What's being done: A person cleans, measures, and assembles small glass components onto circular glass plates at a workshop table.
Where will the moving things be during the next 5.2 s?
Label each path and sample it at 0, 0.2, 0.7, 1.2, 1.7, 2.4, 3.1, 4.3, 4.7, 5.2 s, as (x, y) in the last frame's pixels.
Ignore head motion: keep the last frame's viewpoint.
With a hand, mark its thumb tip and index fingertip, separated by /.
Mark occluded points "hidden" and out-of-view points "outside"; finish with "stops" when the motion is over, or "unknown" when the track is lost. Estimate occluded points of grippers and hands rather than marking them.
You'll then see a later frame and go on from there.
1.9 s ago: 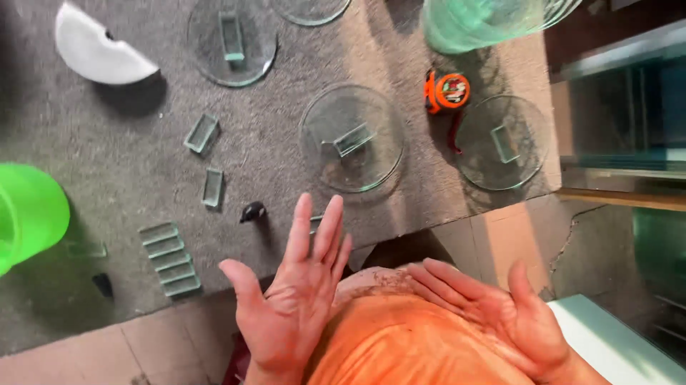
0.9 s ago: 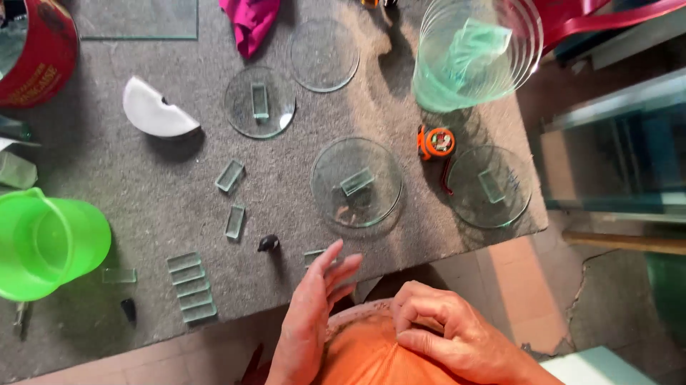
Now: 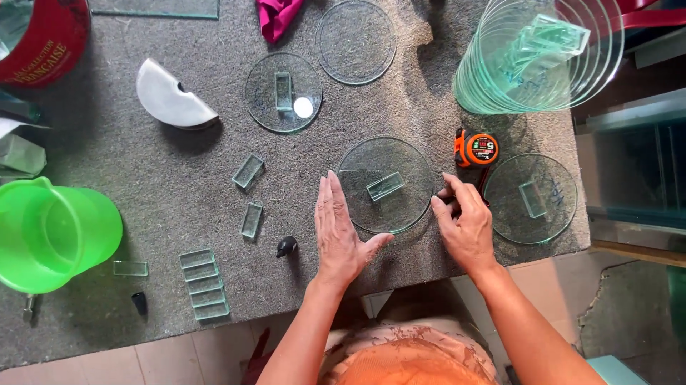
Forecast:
round glass plate with attached rectangular glass block: (531, 199) (531, 199) (531, 199) (531, 199) (531, 199) (533, 199) (535, 199) outside outside outside
left hand: (395, 236)/(332, 175) (398, 231)/(339, 172) (387, 207)/(369, 182) (381, 198)/(368, 185) (381, 198)/(368, 184) (423, 298)/(403, 313) (513, 219)/(479, 213) (635, 242)/(595, 190) (666, 182)/(680, 152) (579, 54)/outside
right hand: (435, 198)/(444, 179) (429, 202)/(440, 176) (403, 189)/(401, 165) (399, 185)/(397, 170) (399, 184)/(398, 170) (538, 268)/(533, 268) (551, 199)/(562, 174) outside outside outside

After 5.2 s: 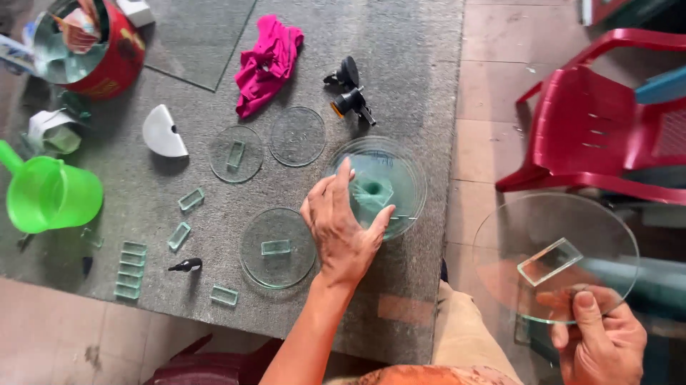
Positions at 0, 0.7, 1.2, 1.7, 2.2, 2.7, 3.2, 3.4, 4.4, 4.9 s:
round glass plate with attached rectangular glass block: (555, 259) (504, 227) (434, 245) (387, 200) (366, 199) (372, 191) (362, 185) (362, 185) (372, 327) (378, 250)
left hand: (390, 210)/(344, 165) (413, 253)/(386, 231) (397, 275)/(382, 244) (350, 233)/(337, 214) (345, 245)/(327, 220) (356, 251)/(348, 242) (353, 242)/(339, 232) (354, 242)/(340, 232) (370, 344)/(373, 328) (343, 281)/(336, 257)
right hand: (581, 292)/(569, 297) (540, 233)/(530, 246) (484, 217)/(473, 206) (425, 157)/(421, 154) (418, 146)/(401, 145) (408, 148)/(390, 143) (400, 142)/(383, 133) (401, 144)/(383, 134) (432, 266)/(396, 252) (432, 188)/(412, 178)

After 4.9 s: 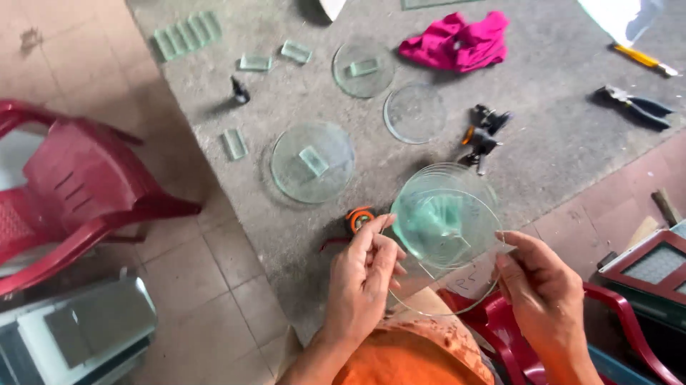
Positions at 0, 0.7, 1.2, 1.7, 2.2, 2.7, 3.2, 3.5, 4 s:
round glass plate with attached rectangular glass block: (442, 252) (451, 232) (447, 215) (448, 215) (445, 219) (448, 214) (444, 213) (447, 215) (445, 219)
left hand: (390, 241)/(394, 219) (405, 235)/(397, 217) (399, 218)/(396, 201) (401, 219)/(397, 201) (458, 257)/(379, 195) (461, 266)/(394, 193) (451, 270)/(392, 190) (455, 270)/(398, 192) (456, 271)/(396, 196)
right hand: (500, 256)/(495, 235) (505, 223)/(497, 200) (498, 210)/(492, 186) (497, 211)/(496, 186) (506, 214)/(501, 194) (502, 220)/(499, 198) (501, 218)/(500, 195) (499, 222)/(499, 199) (495, 230)/(495, 205)

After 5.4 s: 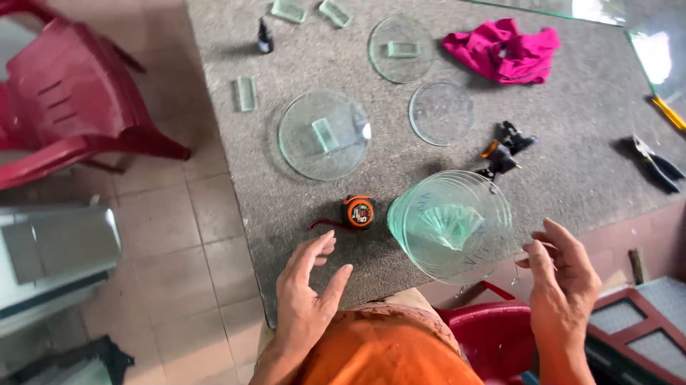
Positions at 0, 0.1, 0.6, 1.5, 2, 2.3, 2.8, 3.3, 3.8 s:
left hand: (350, 267)/(336, 233) (363, 267)/(347, 227) (407, 228)/(403, 196) (411, 235)/(404, 206) (435, 271)/(392, 189) (448, 291)/(409, 192) (450, 282)/(403, 186) (453, 283)/(403, 186) (439, 284)/(383, 193)
right hand: (537, 247)/(546, 222) (531, 245)/(542, 221) (508, 236)/(515, 214) (502, 231)/(505, 211) (522, 228)/(513, 214) (516, 231)/(508, 215) (508, 235)/(501, 217) (508, 238)/(503, 218) (519, 240)/(514, 218)

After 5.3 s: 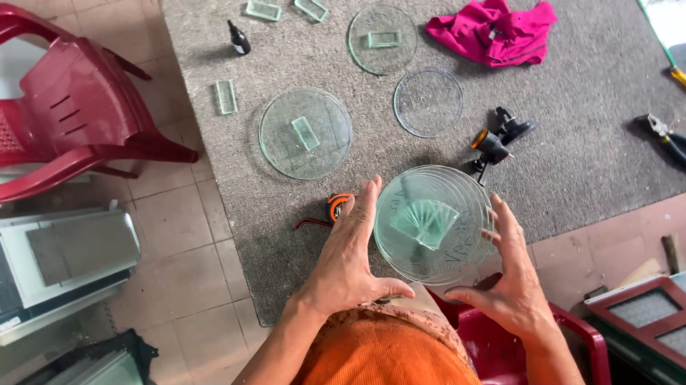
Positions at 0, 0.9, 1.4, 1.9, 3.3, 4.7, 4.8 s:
left hand: (416, 300)/(370, 186) (421, 288)/(378, 183) (421, 288)/(377, 181) (421, 286)/(377, 180) (425, 288)/(380, 181) (271, 281)/(227, 293) (271, 280)/(236, 290)
right hand: (447, 294)/(500, 197) (446, 288)/(495, 195) (447, 287)/(496, 197) (447, 286)/(496, 198) (469, 292)/(518, 196) (498, 222)/(502, 199) (498, 222)/(502, 200)

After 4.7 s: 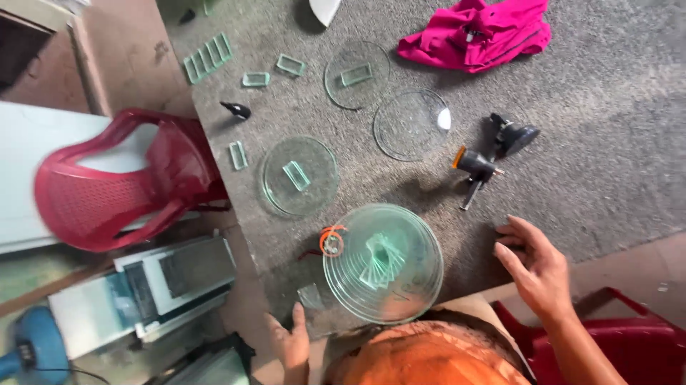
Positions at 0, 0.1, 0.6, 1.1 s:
left hand: (297, 307)/(266, 315) (298, 305)/(274, 312) (299, 301)/(267, 301) (287, 316)/(266, 307)
right hand: (499, 249)/(507, 220) (499, 249)/(507, 221) (481, 259)/(492, 232) (484, 298)/(498, 255)

